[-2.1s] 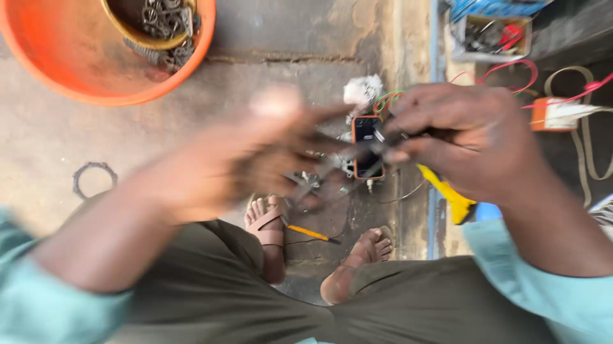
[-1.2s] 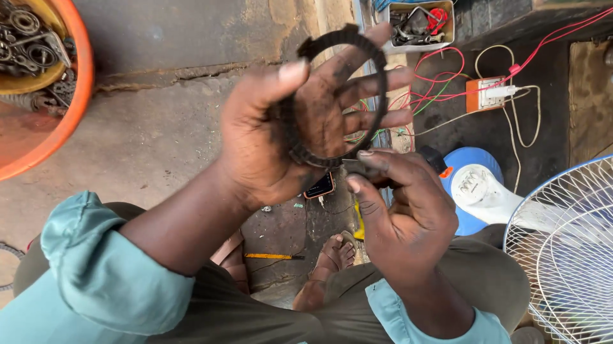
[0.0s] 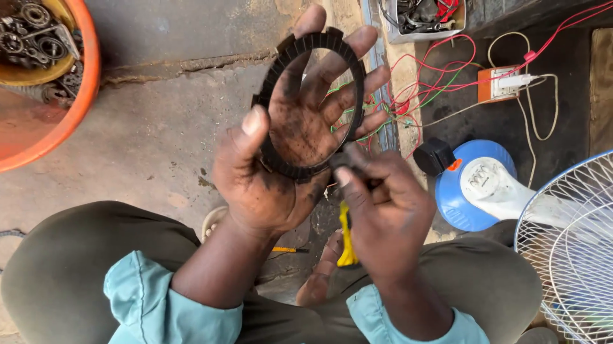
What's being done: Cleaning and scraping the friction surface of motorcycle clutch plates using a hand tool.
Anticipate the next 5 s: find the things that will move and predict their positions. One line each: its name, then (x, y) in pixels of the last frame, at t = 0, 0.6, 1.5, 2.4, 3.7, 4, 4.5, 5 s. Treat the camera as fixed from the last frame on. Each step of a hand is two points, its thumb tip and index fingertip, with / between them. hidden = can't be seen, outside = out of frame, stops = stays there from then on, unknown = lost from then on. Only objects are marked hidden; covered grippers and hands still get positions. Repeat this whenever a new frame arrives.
black clutch plate ring: (311, 105) (314, 111) (306, 115) (305, 116) (301, 110) (302, 109) (296, 111) (301, 111)
yellow-handled scraper knife: (347, 218) (337, 220) (348, 209) (340, 219) (359, 213) (367, 206) (366, 204) (371, 210)
left hand: (253, 121)/(315, 21) (277, 145)/(321, 31) (284, 160)/(305, 33) (293, 161)/(302, 36) (281, 160)/(297, 29) (275, 162)/(297, 32) (263, 164)/(301, 34) (266, 154)/(308, 34)
right hand: (341, 176)/(348, 157) (337, 184)/(345, 166) (345, 178)/(356, 164) (340, 181)/(352, 172) (340, 187)/(353, 185) (341, 185)/(354, 181) (343, 185)/(356, 181) (347, 184)/(360, 177)

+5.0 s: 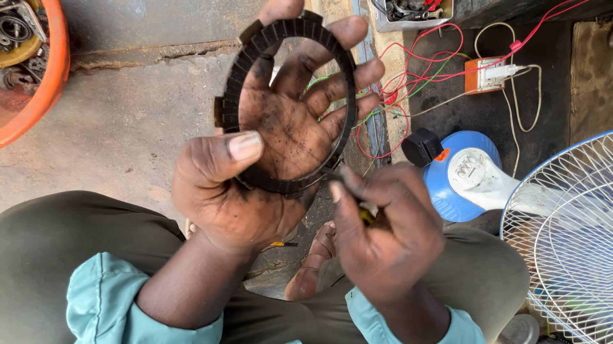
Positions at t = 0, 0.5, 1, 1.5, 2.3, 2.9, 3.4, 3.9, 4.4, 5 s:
black clutch plate ring: (289, 105) (298, 101) (299, 103) (295, 102) (293, 102) (280, 102) (275, 101) (268, 99) stops
yellow-handled scraper knife: (364, 208) (370, 200) (372, 201) (376, 196) (373, 199) (367, 200) (363, 198) (356, 209) (354, 204) (350, 218)
left hand: (250, 154)/(296, 20) (241, 134)/(314, 15) (243, 130)/(316, 14) (241, 133)/(311, 9) (232, 124)/(308, 4) (221, 132)/(303, 14) (220, 133)/(287, 16) (215, 132)/(274, 14) (228, 136)/(274, 16) (235, 150)/(282, 14)
right hand: (339, 182)/(352, 175) (345, 181)/(363, 160) (340, 181)/(353, 166) (346, 176)/(360, 161) (342, 176)/(354, 160) (339, 183)/(348, 161) (337, 187)/(345, 155) (331, 188)/(343, 166) (333, 183)/(337, 167) (328, 187)/(334, 168)

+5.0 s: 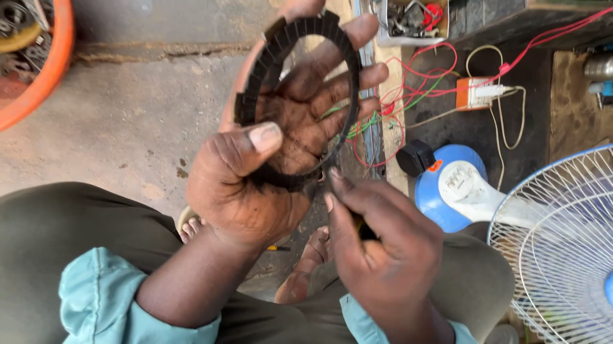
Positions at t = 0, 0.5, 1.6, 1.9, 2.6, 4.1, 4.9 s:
black clutch plate ring: (299, 100) (321, 105) (321, 83) (333, 110) (328, 93) (302, 96) (320, 103)
yellow-handled scraper knife: (358, 220) (366, 204) (356, 185) (373, 185) (357, 175) (381, 227) (401, 194)
left hand: (271, 143)/(312, 18) (320, 170)/(337, 24) (326, 156)/(325, 10) (332, 162)/(331, 15) (321, 164)/(322, 12) (254, 125)/outside (260, 111)/outside
right hand: (338, 189)/(345, 170) (346, 180)/(353, 166) (343, 164)/(345, 153) (347, 162)/(342, 161) (329, 164)/(331, 156) (360, 164)/(361, 140) (367, 178)/(394, 148)

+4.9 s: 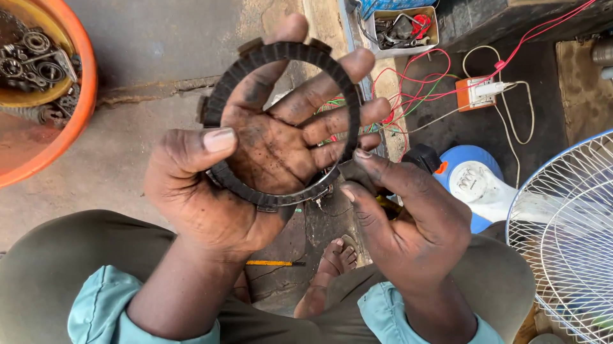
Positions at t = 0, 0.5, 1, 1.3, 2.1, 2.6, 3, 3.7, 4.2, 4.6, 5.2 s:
black clutch plate ring: (281, 124) (286, 131) (287, 129) (277, 129) (285, 131) (286, 133) (287, 128) (288, 129) (280, 124) (274, 128) (287, 136)
yellow-handled scraper knife: (383, 199) (384, 201) (383, 200) (363, 205) (381, 169) (381, 171) (382, 169) (383, 181) (378, 186) (382, 183) (400, 196)
left hand: (218, 138)/(300, 23) (228, 136)/(317, 39) (231, 131)/(311, 45) (225, 131)/(301, 45) (234, 123)/(271, 159) (242, 115)/(281, 130) (234, 106)/(273, 100) (234, 121)/(301, 72) (226, 129)/(291, 65) (215, 131)/(293, 43) (208, 140)/(304, 59)
right hand: (350, 186)/(371, 156) (347, 183)/(362, 168) (341, 182)/(354, 162) (331, 187)/(340, 170) (348, 169)/(365, 148) (342, 169)/(362, 146) (343, 163)/(359, 142) (341, 170)/(356, 145) (339, 173)/(352, 151) (343, 177)/(359, 152) (364, 194)/(412, 166)

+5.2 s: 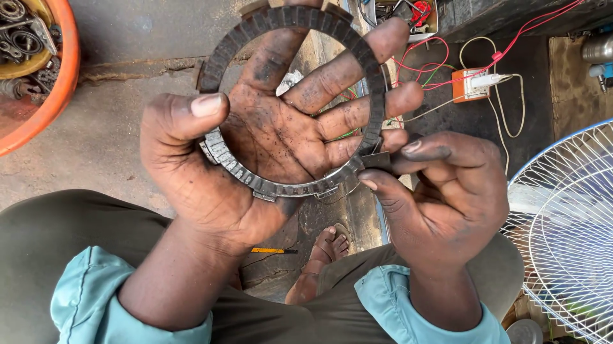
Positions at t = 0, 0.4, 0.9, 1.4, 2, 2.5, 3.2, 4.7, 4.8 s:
black clutch plate ring: (292, 100) (292, 97) (281, 94) (276, 95) (273, 93) (277, 94) (272, 94) stops
yellow-handled scraper knife: (404, 176) (404, 181) (388, 173) (373, 182) (372, 178) (376, 177) (374, 173) (366, 182) (375, 168)
left hand: (205, 100)/(313, 14) (219, 110)/(312, 24) (216, 108)/(291, 39) (212, 98)/(285, 29) (207, 94)/(291, 22) (214, 95)/(300, 12) (212, 100)/(294, 1) (205, 92)/(293, 15) (207, 93)/(293, 18)
right hand: (366, 173)/(417, 144) (358, 162)/(394, 136) (345, 158)/(364, 137) (334, 163)/(350, 149) (334, 163)/(351, 146) (335, 162)/(355, 142) (334, 156)/(350, 136) (328, 165)/(344, 145) (332, 157)/(349, 139)

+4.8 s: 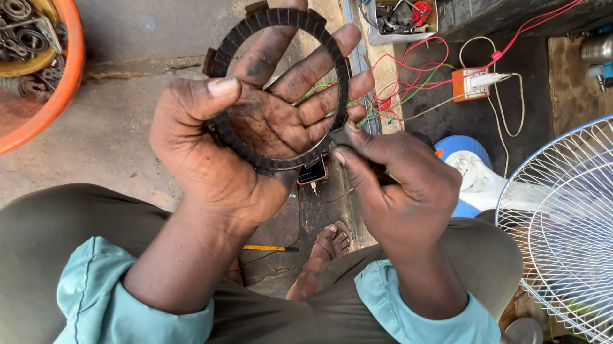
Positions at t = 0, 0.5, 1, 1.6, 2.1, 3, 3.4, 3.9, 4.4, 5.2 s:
yellow-handled scraper knife: (377, 168) (375, 166) (364, 170) (353, 177) (354, 176) (366, 172) (374, 168) (366, 177) (360, 180) (355, 183)
right hand: (335, 157)/(351, 139) (333, 155)/(347, 134) (326, 156)/(342, 137) (315, 159)/(328, 136) (322, 153)/(336, 133) (335, 149)/(348, 131) (337, 150)/(354, 135) (337, 153)/(351, 133) (329, 158)/(343, 138) (329, 159)/(342, 136)

